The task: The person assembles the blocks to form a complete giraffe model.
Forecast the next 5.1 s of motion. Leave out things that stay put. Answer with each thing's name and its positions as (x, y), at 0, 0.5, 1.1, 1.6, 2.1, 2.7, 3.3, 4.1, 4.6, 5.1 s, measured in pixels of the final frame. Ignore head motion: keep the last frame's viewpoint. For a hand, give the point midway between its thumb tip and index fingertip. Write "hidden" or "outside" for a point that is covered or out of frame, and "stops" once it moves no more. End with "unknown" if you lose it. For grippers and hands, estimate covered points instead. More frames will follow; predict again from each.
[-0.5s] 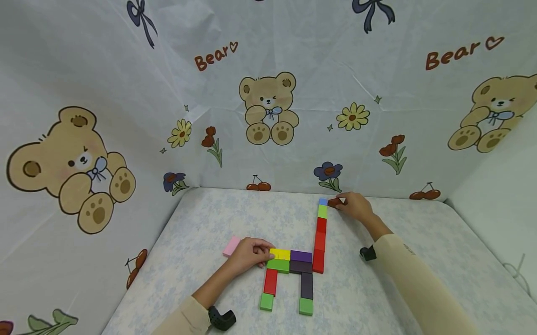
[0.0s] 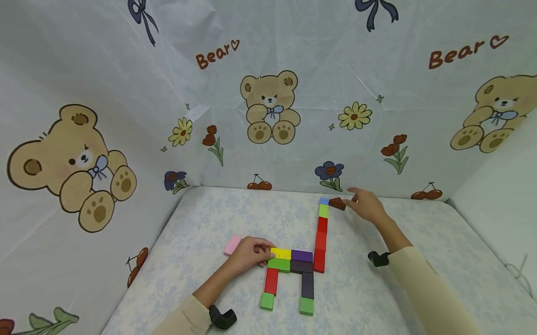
pink rectangular block: (232, 245) (232, 245) (232, 245) (232, 245) (232, 245) (232, 245) (232, 245) (235, 246) (238, 245) (248, 244)
left hand: (279, 254) (279, 254) (279, 254) (280, 253) (280, 254) (279, 251) (248, 228) (241, 243) (242, 247) (252, 247)
right hand: (350, 197) (340, 222) (331, 248) (327, 254) stops

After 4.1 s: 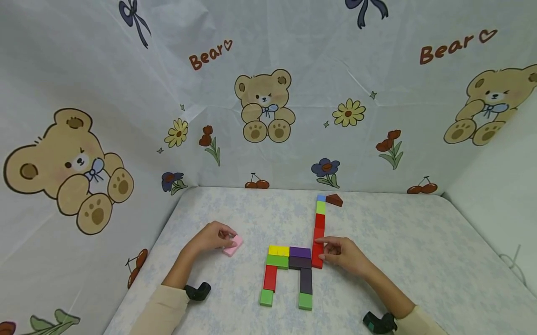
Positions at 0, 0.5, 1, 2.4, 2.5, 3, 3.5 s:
pink rectangular block: (233, 245) (236, 243) (246, 242) (257, 250) stops
left hand: (239, 242) (241, 246) (250, 245) (260, 253) stops

